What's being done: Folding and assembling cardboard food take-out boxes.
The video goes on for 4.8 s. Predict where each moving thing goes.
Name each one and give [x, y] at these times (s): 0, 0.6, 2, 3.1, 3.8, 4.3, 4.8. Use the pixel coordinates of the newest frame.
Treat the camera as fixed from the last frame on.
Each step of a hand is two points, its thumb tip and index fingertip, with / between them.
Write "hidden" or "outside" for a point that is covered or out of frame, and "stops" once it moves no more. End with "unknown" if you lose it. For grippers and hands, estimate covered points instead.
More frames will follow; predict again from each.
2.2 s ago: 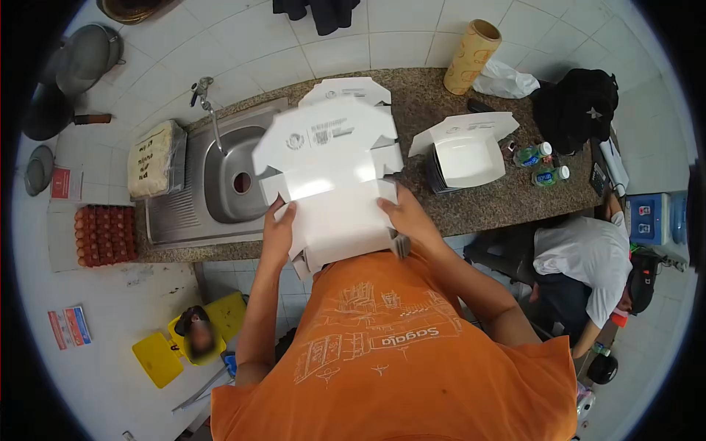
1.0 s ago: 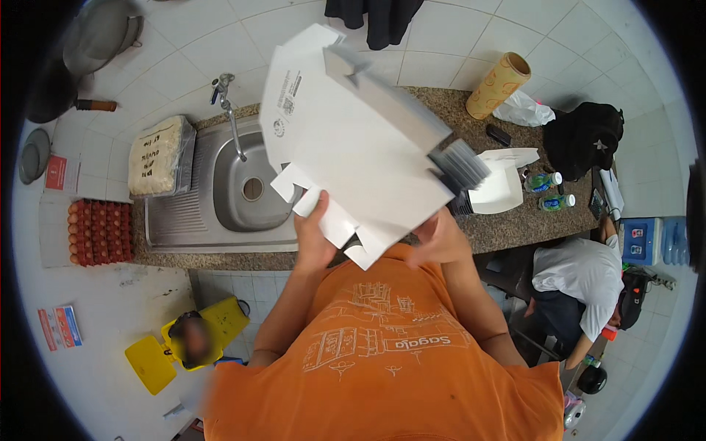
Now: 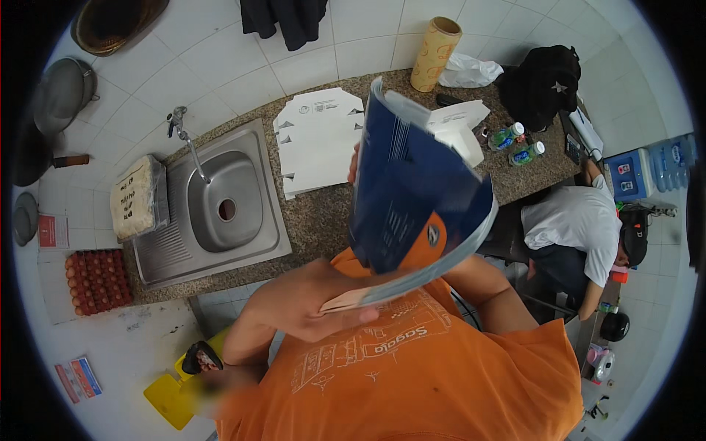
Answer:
bundle of flat cardboard box blanks: [417, 204] [411, 198] [309, 196] [330, 179] [324, 154] [315, 191] [328, 183]
left hand: [375, 330]/[369, 313] [364, 301]/[391, 272] [237, 219]/[240, 186] [258, 207]/[259, 196] [267, 179]/[269, 169] [283, 205]/[291, 180] [254, 194]/[255, 183]
right hand: [388, 155]/[359, 151] [394, 142]/[362, 139] [386, 170]/[372, 168] [392, 175]/[392, 157] [363, 204]/[367, 171] [360, 268]/[355, 253] [372, 226]/[362, 198]

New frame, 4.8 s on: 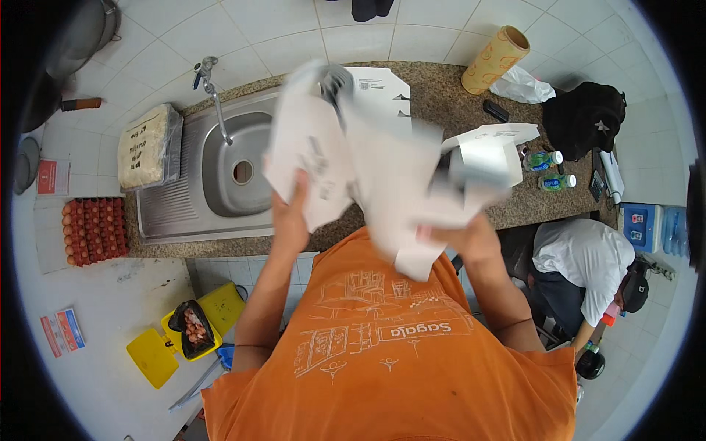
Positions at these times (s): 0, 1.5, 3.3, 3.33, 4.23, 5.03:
bundle of flat cardboard box blanks: [375, 176] [343, 160] [368, 168] stops
navy and orange take-out box: hidden hidden [321, 201] [322, 200] [376, 245] [385, 203]
left hand: [287, 170]/[286, 156] [245, 172]/[228, 161] [346, 219]/[368, 210] [344, 217]/[368, 208] [379, 267]/[387, 255] [381, 245]/[364, 190]
right hand: [418, 236]/[413, 204] [407, 126]/[401, 117] [376, 221]/[365, 189] [375, 219]/[365, 186] [387, 254]/[375, 241] [404, 234]/[405, 197]

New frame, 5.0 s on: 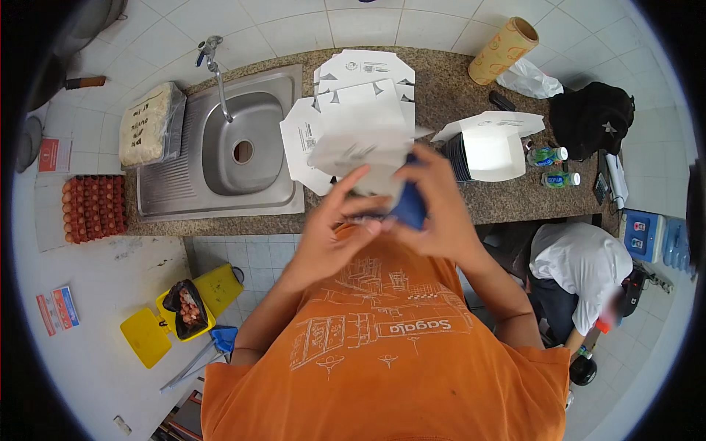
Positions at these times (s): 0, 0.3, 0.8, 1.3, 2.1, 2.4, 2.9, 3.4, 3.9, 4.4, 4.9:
navy and orange take-out box: [381, 182] [371, 157] [361, 197] [372, 209] [351, 249] [351, 249] [358, 238] [360, 163] [357, 155] [370, 184] [502, 212]
left hand: [374, 225]/[360, 167] [335, 205]/[331, 185] [349, 230]/[347, 223] [352, 237]/[348, 227] [368, 252]/[377, 257] [365, 250]/[375, 257] [358, 202]/[369, 214] [333, 153]/[357, 146] [340, 173]/[363, 173] [369, 240]/[367, 234] [471, 280]/[486, 270]
right hand: [398, 215]/[401, 176] [448, 171]/[432, 146] [397, 211]/[401, 198] [436, 177]/[439, 176] [383, 224]/[373, 199] [387, 249]/[363, 218] [374, 214]/[363, 156] [378, 216]/[390, 167] [383, 192]/[385, 177] [391, 247]/[404, 231] [458, 286]/[465, 272]

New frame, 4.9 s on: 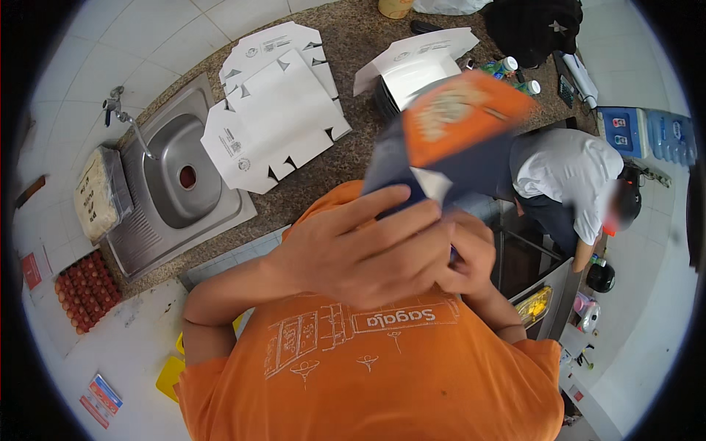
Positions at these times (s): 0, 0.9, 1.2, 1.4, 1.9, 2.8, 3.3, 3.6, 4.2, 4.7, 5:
navy and orange take-out box: [441, 154] [431, 78] [436, 79] [437, 77] [446, 78] [443, 78] [437, 81] [435, 81] [428, 88] [428, 90] [422, 85]
stack of nested take-out boxes: [414, 75] [414, 75] [414, 75] [414, 75] [414, 75] [414, 75] [414, 75] [414, 75] [421, 91] [418, 95] [413, 90]
left hand: [422, 250]/[435, 234] [400, 125]/[404, 116] [400, 123]/[403, 115] [396, 123]/[401, 118] [391, 123]/[406, 123] [410, 133]/[409, 124] [406, 132]/[408, 125] [402, 129]/[405, 122] [402, 131]/[401, 129] [406, 132]/[407, 130] [408, 133]/[406, 129]
right hand: [418, 253]/[421, 235] [410, 101]/[419, 91] [414, 100]/[426, 106] [409, 95]/[421, 100] [412, 101]/[418, 95] [398, 92]/[408, 91] [417, 119]/[425, 123] [414, 127]/[420, 124] [451, 64]/[455, 60] stops

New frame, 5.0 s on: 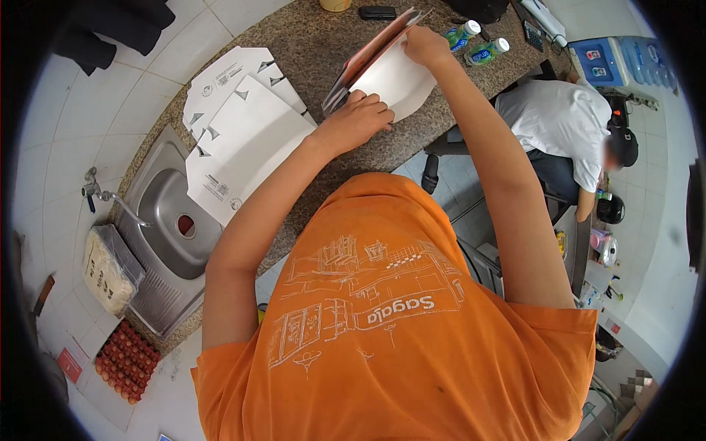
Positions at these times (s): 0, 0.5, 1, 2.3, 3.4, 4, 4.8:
blue and orange take-out box: hidden hidden hidden hidden [249, 143] [248, 160] [314, 307]
stack of nested take-out boxes: [381, 86] [383, 83] [386, 84] [392, 86] [375, 104] stops
left hand: [387, 129]/[384, 125] [391, 124]/[388, 119] [396, 128]/[390, 118] [379, 114]/[363, 114] [290, 174]/[281, 161] [272, 172]/[262, 178] [325, 295]/[338, 295]
right hand: [406, 44]/[408, 37] [400, 40]/[408, 37] [406, 47]/[412, 44] [385, 41]/[386, 35] [373, 174]/[370, 169] [373, 168]/[367, 162] [322, 274]/[311, 270]

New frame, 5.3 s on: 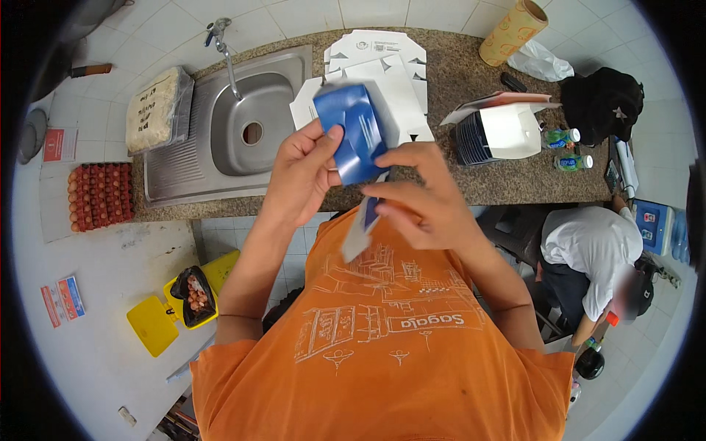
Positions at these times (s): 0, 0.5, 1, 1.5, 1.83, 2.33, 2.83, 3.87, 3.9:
blue and orange take-out box: [353, 149] [353, 117] [358, 129] [352, 131] [352, 125] [402, 192] [391, 207] [532, 190] [545, 197]
left hand: [349, 141]/[368, 139] [381, 141]/[401, 133] [387, 194]/[399, 174] [352, 114]/[365, 109] [354, 121]/[383, 120] [392, 206]/[404, 194] [391, 229]/[400, 216] [501, 243]/[525, 199] [502, 241]/[526, 200]
right hand: [384, 209]/[379, 181] [396, 158]/[403, 132] [418, 136]/[442, 80] [404, 167]/[399, 141] [400, 167]/[392, 140] [409, 177]/[408, 164] [402, 215]/[395, 202] [501, 234]/[516, 204] [505, 226]/[518, 202]

